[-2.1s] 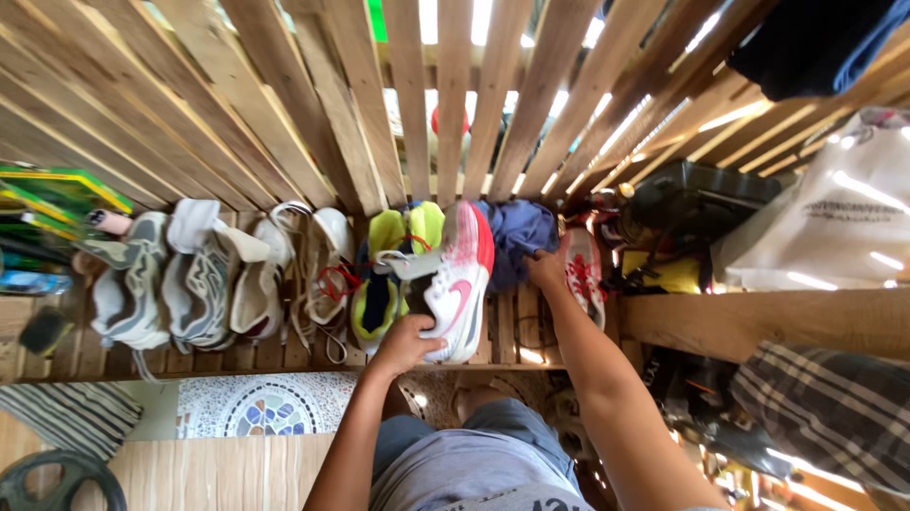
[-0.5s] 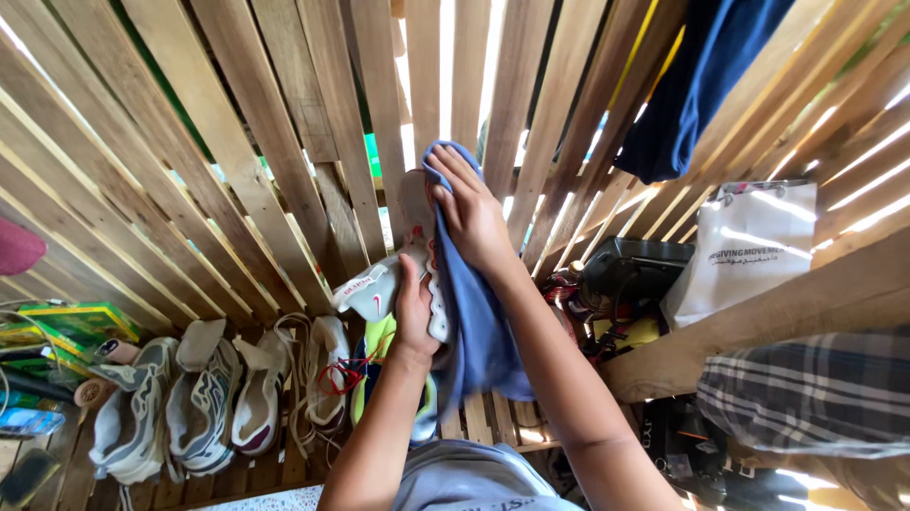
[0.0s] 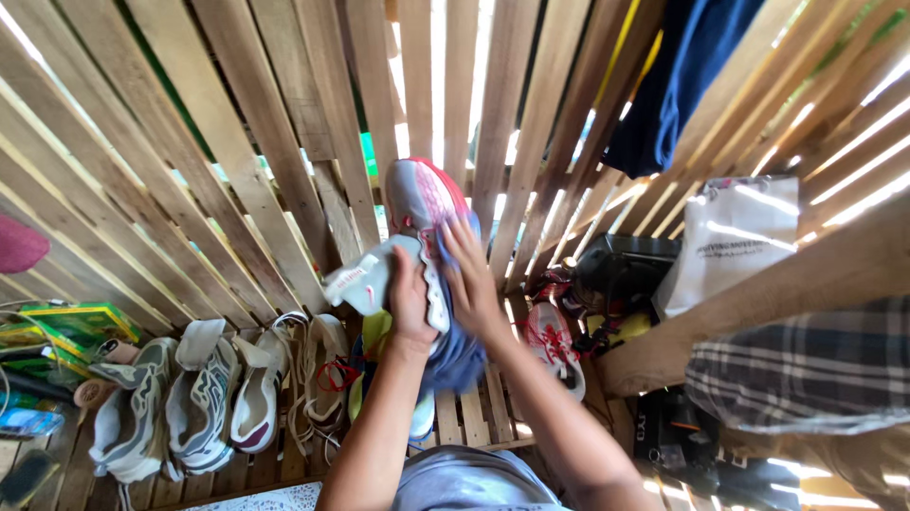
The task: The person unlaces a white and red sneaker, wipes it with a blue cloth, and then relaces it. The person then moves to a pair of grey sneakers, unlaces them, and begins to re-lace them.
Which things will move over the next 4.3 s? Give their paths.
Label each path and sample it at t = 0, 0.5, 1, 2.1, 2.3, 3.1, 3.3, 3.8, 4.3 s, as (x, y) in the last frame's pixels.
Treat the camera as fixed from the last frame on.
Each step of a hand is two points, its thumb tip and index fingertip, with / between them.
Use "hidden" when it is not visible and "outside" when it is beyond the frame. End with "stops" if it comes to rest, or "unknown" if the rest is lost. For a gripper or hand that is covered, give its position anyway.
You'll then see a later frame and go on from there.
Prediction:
white and red sneaker without laces: (419, 234) (397, 230) (452, 238) (432, 287) (415, 282) (393, 272) (402, 278) (421, 295) (420, 312)
blue cloth: (458, 334) (480, 342) (383, 354) (449, 317) (441, 322) (466, 321) (479, 316) (472, 315) (490, 333)
left hand: (397, 250)/(433, 230) (358, 246)/(398, 215) (481, 304)/(455, 250) (390, 286)/(413, 261) (375, 284)/(407, 260) (363, 283)/(394, 269) (395, 288)/(418, 273) (451, 276)/(446, 248) (410, 275)/(428, 249)
right hand: (447, 268)/(446, 230) (437, 308)/(436, 268) (500, 276)/(482, 260) (473, 257)/(462, 233) (462, 286)/(451, 260) (499, 236)/(481, 240) (503, 225)/(488, 234) (465, 236)/(456, 232) (406, 258)/(407, 226)

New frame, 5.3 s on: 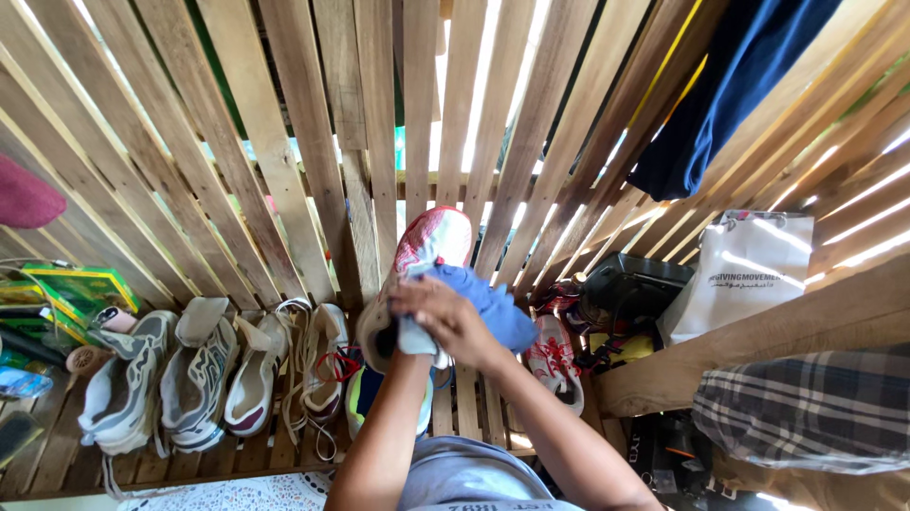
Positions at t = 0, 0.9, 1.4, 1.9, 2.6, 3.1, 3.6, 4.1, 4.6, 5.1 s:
white and red sneaker without laces: (421, 267) (428, 310) (634, 213) (652, 231) (428, 285) (495, 302) (443, 297) (438, 300) (444, 292) (437, 294)
blue cloth: (483, 305) (508, 342) (528, 326) stops
left hand: (409, 263)/(426, 248) (395, 301)/(416, 285) (316, 273)/(350, 255) (329, 245)/(377, 230) (359, 235)/(393, 227) (477, 344)/(464, 324) (415, 300)/(411, 272) (411, 298)/(410, 281) (418, 288)/(418, 274) (453, 331)/(399, 266)
right hand: (414, 318)/(397, 309) (465, 357)/(448, 304) (566, 272)/(576, 244) (578, 277)/(591, 249) (446, 345)/(468, 287) (522, 308)/(489, 297) (477, 314)/(495, 281) (476, 322)/(465, 304) (409, 370)/(405, 345) (478, 247)/(459, 268)

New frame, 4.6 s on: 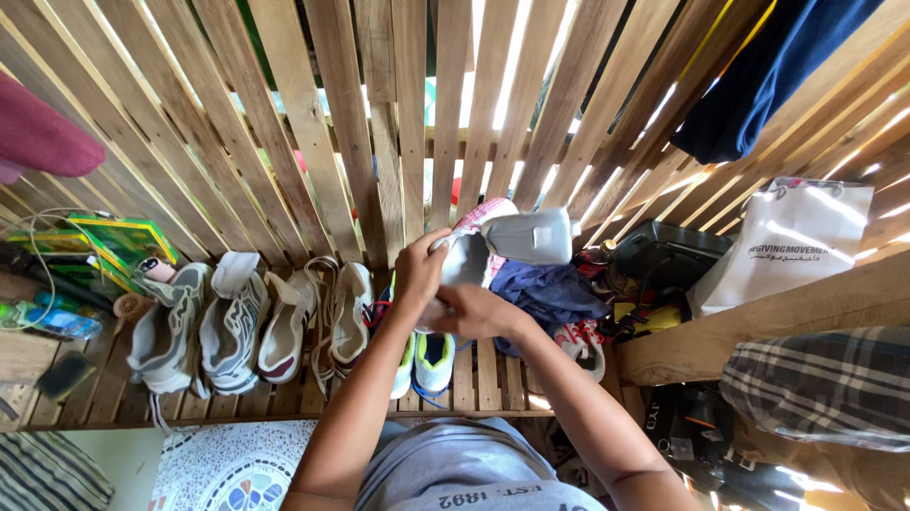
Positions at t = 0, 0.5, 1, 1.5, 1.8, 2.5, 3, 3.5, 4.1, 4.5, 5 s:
white and red sneaker without laces: (472, 253) (466, 254) (474, 267) (501, 291) (493, 304) (478, 334) stops
white and red sneaker with red laces: (582, 348) (582, 348) (582, 348) (582, 348) (582, 348) (586, 336) (445, 252) (406, 259) (398, 251) (336, 210) (372, 233)
red shoelace: (580, 335) (580, 335) (580, 335) (580, 335) (580, 335) (580, 335) (580, 335) (427, 241) (428, 238) (409, 229) (402, 225)
left hand: (444, 248)/(445, 234) (479, 294)/(427, 224) (477, 280)/(434, 221) (460, 326)/(465, 291) (475, 323)/(476, 296) (463, 296)/(462, 283) (394, 255)/(435, 242) (355, 256)/(399, 232) (366, 247)/(400, 236) (303, 219)/(325, 203) (331, 262)/(351, 226)
right hand: (433, 329)/(430, 305) (510, 208)/(488, 230) (515, 180)/(514, 182) (494, 335)/(489, 320) (493, 354)/(496, 334) (576, 338)/(581, 326) (486, 339)/(479, 310) (461, 290)/(455, 249) (452, 296)/(439, 270) (492, 292)/(490, 279) (443, 273)/(424, 254)

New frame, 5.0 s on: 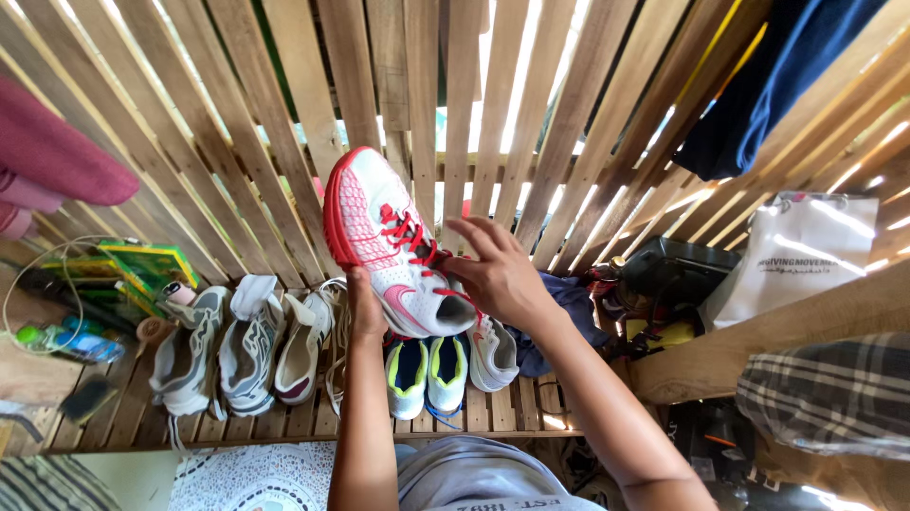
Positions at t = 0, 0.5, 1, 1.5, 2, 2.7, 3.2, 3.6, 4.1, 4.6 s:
white and red sneaker with red laces: (394, 244) (413, 255) (411, 258) (408, 255) (390, 258) (415, 251) (403, 251) (379, 246) (383, 240) (386, 249)
red shoelace: (415, 241) (454, 249) (426, 248) (422, 247) (425, 248) (439, 250) (442, 250) (424, 247) (433, 263) (402, 249)
left hand: (352, 273)/(369, 240) (367, 261)/(400, 240) (363, 259)/(397, 245) (357, 256)/(396, 242) (339, 258)/(379, 242) (398, 261)/(387, 241) (384, 248)/(384, 239) (362, 248)/(358, 240) (379, 258)/(349, 234) (335, 258)/(376, 235)
right hand: (460, 281)/(443, 262) (531, 217)/(524, 225) (464, 294)/(454, 278) (459, 286)/(447, 267) (554, 203)/(561, 191) (449, 262)/(452, 262) (472, 239)/(482, 235) (476, 229)/(486, 230) (466, 274)/(467, 277) (441, 288)/(432, 270)

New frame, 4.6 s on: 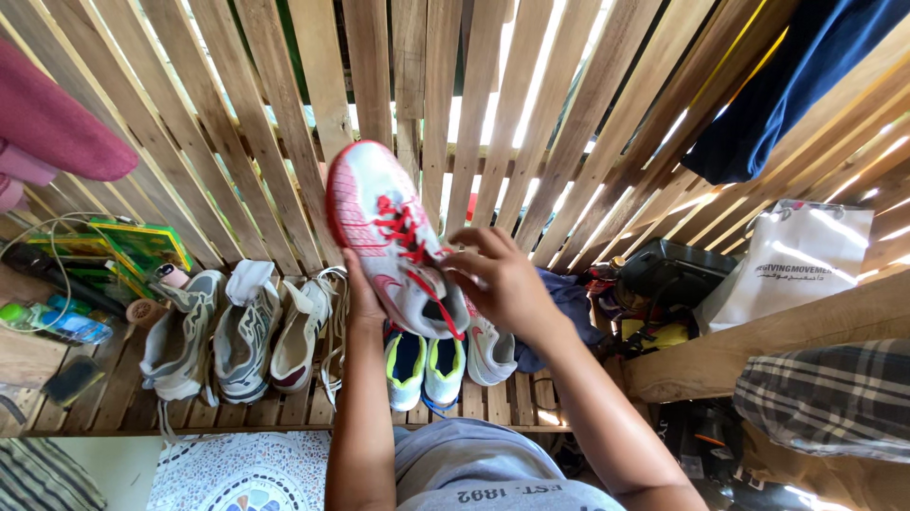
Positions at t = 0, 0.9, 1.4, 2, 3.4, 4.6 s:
white and red sneaker with red laces: (392, 241) (401, 250) (394, 250) (419, 250) (421, 244) (400, 240)
red shoelace: (409, 241) (415, 236) (428, 234) (443, 238) (457, 248) (398, 249)
left hand: (341, 249)/(382, 227) (348, 248)/(388, 230) (344, 246)/(388, 233) (385, 244)/(399, 235) (410, 250)/(391, 225) (369, 253)/(406, 243)
right hand: (455, 281)/(446, 263) (541, 245)/(533, 220) (589, 180)/(593, 180) (497, 240)/(511, 251) (493, 264)/(503, 259) (395, 338)/(367, 312)

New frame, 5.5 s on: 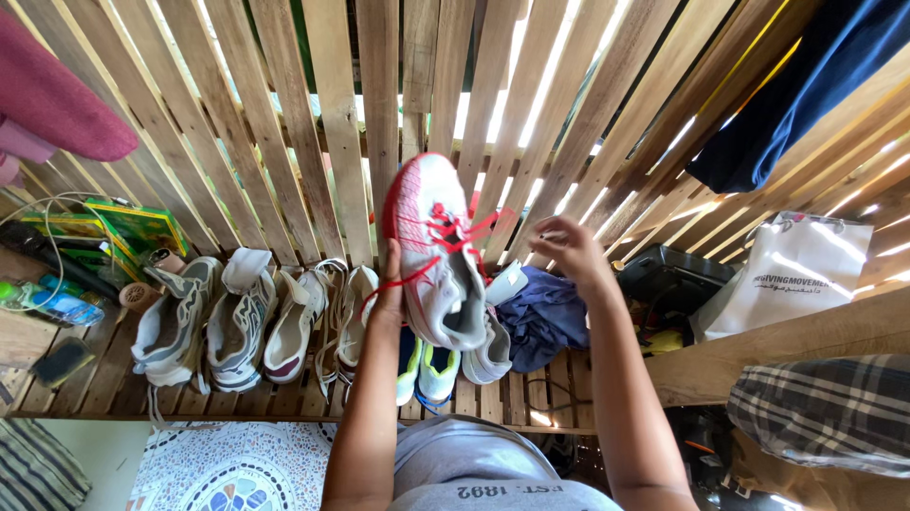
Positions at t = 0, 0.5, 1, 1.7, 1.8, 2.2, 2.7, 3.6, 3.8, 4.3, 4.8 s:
white and red sneaker with red laces: (434, 253) (431, 253) (418, 254) (424, 257) (423, 258) (394, 247) (453, 241) (466, 257) (483, 246) (463, 238) (496, 232)
red shoelace: (448, 234) (452, 234) (454, 236) (442, 244) (443, 243) (417, 225) (454, 221) (454, 251) (459, 250) (465, 224) (483, 216)
left hand: (390, 240)/(424, 235) (388, 239)/(422, 232) (376, 242)/(406, 235) (383, 246)/(409, 238) (378, 245)/(404, 237) (342, 245)/(379, 231) (419, 249)/(406, 230) (439, 293)/(443, 278) (399, 298)/(406, 303) (488, 258)/(478, 248) (397, 278)/(388, 267)
right hand: (534, 233)/(532, 226) (487, 241)/(491, 233) (558, 197)/(553, 194) (458, 270)/(461, 255) (476, 255)/(477, 243) (522, 246)/(538, 219) (497, 257)/(496, 249) (512, 250)/(513, 245) (532, 241)/(529, 242) (514, 247)/(516, 242) (545, 244)/(540, 246)

